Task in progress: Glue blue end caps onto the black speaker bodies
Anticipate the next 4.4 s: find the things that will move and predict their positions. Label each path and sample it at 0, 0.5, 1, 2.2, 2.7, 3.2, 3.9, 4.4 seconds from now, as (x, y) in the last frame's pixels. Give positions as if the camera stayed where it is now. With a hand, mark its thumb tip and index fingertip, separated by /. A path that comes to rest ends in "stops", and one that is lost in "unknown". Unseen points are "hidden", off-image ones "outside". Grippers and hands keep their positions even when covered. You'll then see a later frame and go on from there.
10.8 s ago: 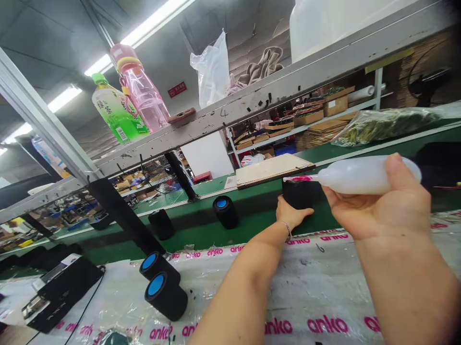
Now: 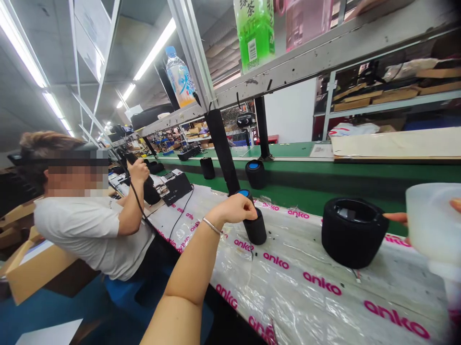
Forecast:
white squeeze glue bottle: hidden (459, 231) (459, 228) (460, 229) outside outside hidden hidden
black cylindrical speaker body: (353, 233) (353, 233) (353, 233) (353, 233) (355, 222) (336, 176) (330, 173) (330, 173)
blue round end cap: (251, 213) (294, 197) (362, 198) (364, 205) (355, 193) (337, 163) (327, 161) (327, 161)
left hand: (255, 218)/(254, 219) (280, 193)/(280, 195) (340, 200)/(343, 206) (330, 205)/(355, 197) (381, 220)/(343, 172) (351, 172)/(315, 154) outside/(420, 166) outside/(415, 175)

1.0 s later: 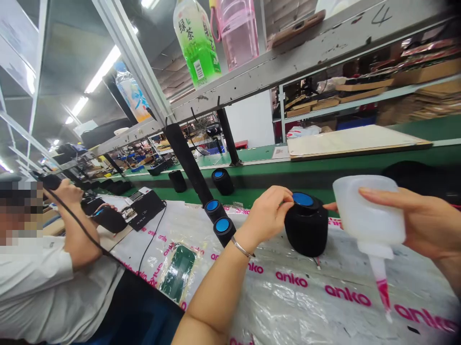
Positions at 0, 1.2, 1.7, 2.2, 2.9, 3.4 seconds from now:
white squeeze glue bottle: (369, 213) (369, 213) (394, 197) outside outside outside
black cylindrical speaker body: (307, 226) (307, 226) (307, 218) (290, 177) (285, 175) (285, 175)
blue round end cap: (303, 199) (305, 205) (301, 193) (288, 166) (280, 165) (280, 165)
left hand: (290, 202)/(293, 207) (285, 207)/(301, 197) (323, 213)/(292, 174) (301, 172)/(272, 159) (391, 172)/(344, 161) (405, 178)/(344, 168)
right hand: (350, 195)/(334, 196) (352, 196)/(335, 200) (384, 170)/(362, 173) outside unknown

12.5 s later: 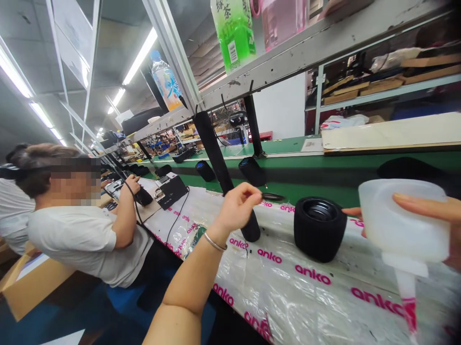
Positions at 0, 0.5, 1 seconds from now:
blue round end cap: (272, 196) (321, 204) (321, 208)
left hand: (261, 195)/(259, 197) (311, 206)/(312, 211) (306, 202)/(315, 206)
right hand: (377, 201)/(367, 207) (381, 199)/(357, 199) (378, 201)/(352, 203)

